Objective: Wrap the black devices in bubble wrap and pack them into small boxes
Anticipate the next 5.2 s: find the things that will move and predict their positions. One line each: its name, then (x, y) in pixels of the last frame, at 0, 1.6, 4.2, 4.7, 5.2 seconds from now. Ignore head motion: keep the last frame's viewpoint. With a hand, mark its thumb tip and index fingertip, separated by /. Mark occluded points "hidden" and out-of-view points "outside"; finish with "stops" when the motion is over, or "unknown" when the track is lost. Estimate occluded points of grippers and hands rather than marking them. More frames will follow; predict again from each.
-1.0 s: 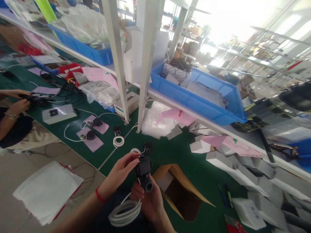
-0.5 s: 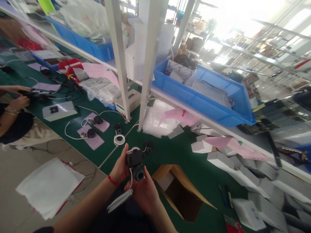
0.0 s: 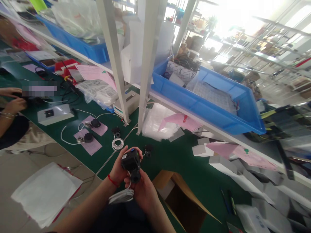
black device with coiled white cable: (132, 164) (171, 176) hidden hidden hidden
bubble wrap bag: hidden (164, 124) (133, 207) (134, 221) (127, 219)
left hand: (129, 144)/(137, 151) (160, 126)/(157, 127) outside/(135, 232) outside (116, 232)/outside
right hand: (139, 169)/(127, 175) (167, 175)/(167, 171) unknown

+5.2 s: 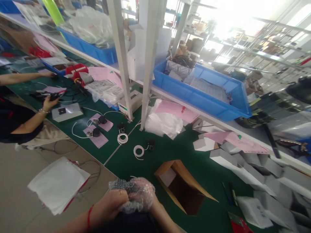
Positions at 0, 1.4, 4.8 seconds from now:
black device with coiled white cable: hidden (132, 174) (217, 172)
bubble wrap bag: (133, 195) (132, 170) (216, 168)
left hand: (124, 203)/(125, 211) (137, 163)/(136, 167) unknown
right hand: (133, 193)/(132, 187) (136, 168)/(135, 160) (214, 171)/(218, 169)

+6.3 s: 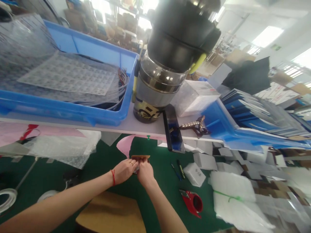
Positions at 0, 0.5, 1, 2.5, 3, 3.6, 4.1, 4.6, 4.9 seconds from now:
black device with coiled white cable: (138, 167) (142, 165) (141, 162) (137, 160) (133, 160) hidden hidden hidden hidden
bubble wrap bag: (137, 168) (142, 164) hidden hidden hidden hidden hidden hidden hidden
small white box: (140, 161) (140, 163) (140, 160) (136, 159) (134, 160) (133, 161) (132, 162) (128, 164) (128, 165)
left hand: (136, 167)/(139, 166) (136, 170)/(141, 167) (134, 172)/(134, 175) (133, 163)/(136, 163) (129, 164)/(132, 164) (127, 174)/(134, 165) (120, 168)/(129, 162) (119, 163)/(123, 160) (123, 171)/(130, 157)
right hand: (141, 167)/(139, 161) (144, 168)/(142, 171) (141, 170)/(138, 164) (138, 166)/(140, 153) (134, 167)/(138, 156) (136, 158)/(135, 156) (135, 158)/(133, 154) (131, 168)/(131, 158) (128, 172)/(130, 155)

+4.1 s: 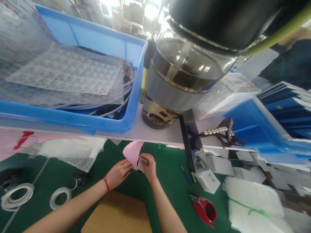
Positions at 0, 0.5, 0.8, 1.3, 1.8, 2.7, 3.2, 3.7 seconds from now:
small white box: (139, 164) (135, 166) (136, 167) (136, 166) (136, 168) (154, 184) outside outside
left hand: (127, 170)/(136, 164) (126, 165)/(130, 162) (130, 173)/(137, 158) (134, 169)/(137, 159) (134, 171)/(138, 159) (96, 190)/(103, 184) (89, 227)/(98, 207) outside/(89, 223)
right hand: (143, 160)/(140, 156) (138, 170)/(139, 159) (135, 175)/(137, 156) (138, 172)/(136, 159) (136, 175)/(136, 159) (155, 187)/(163, 180) outside outside

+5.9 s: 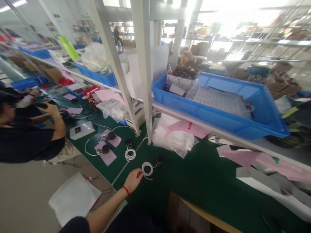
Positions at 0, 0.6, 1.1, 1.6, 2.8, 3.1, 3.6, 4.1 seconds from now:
black device with coiled white cable: (160, 160) (160, 160) (160, 160) (161, 165) (172, 188) (173, 190) (178, 189) (195, 211)
black device with coiled white cable: (129, 143) (129, 143) (129, 143) (134, 146) (145, 164) stops
left hand: (143, 173)/(145, 175) (153, 165)/(151, 159) (144, 156)/(145, 153) (136, 152)/(138, 146) (166, 194)/(168, 172) (174, 195)/(171, 176) (182, 193)/(175, 180) (195, 231)/(194, 191)

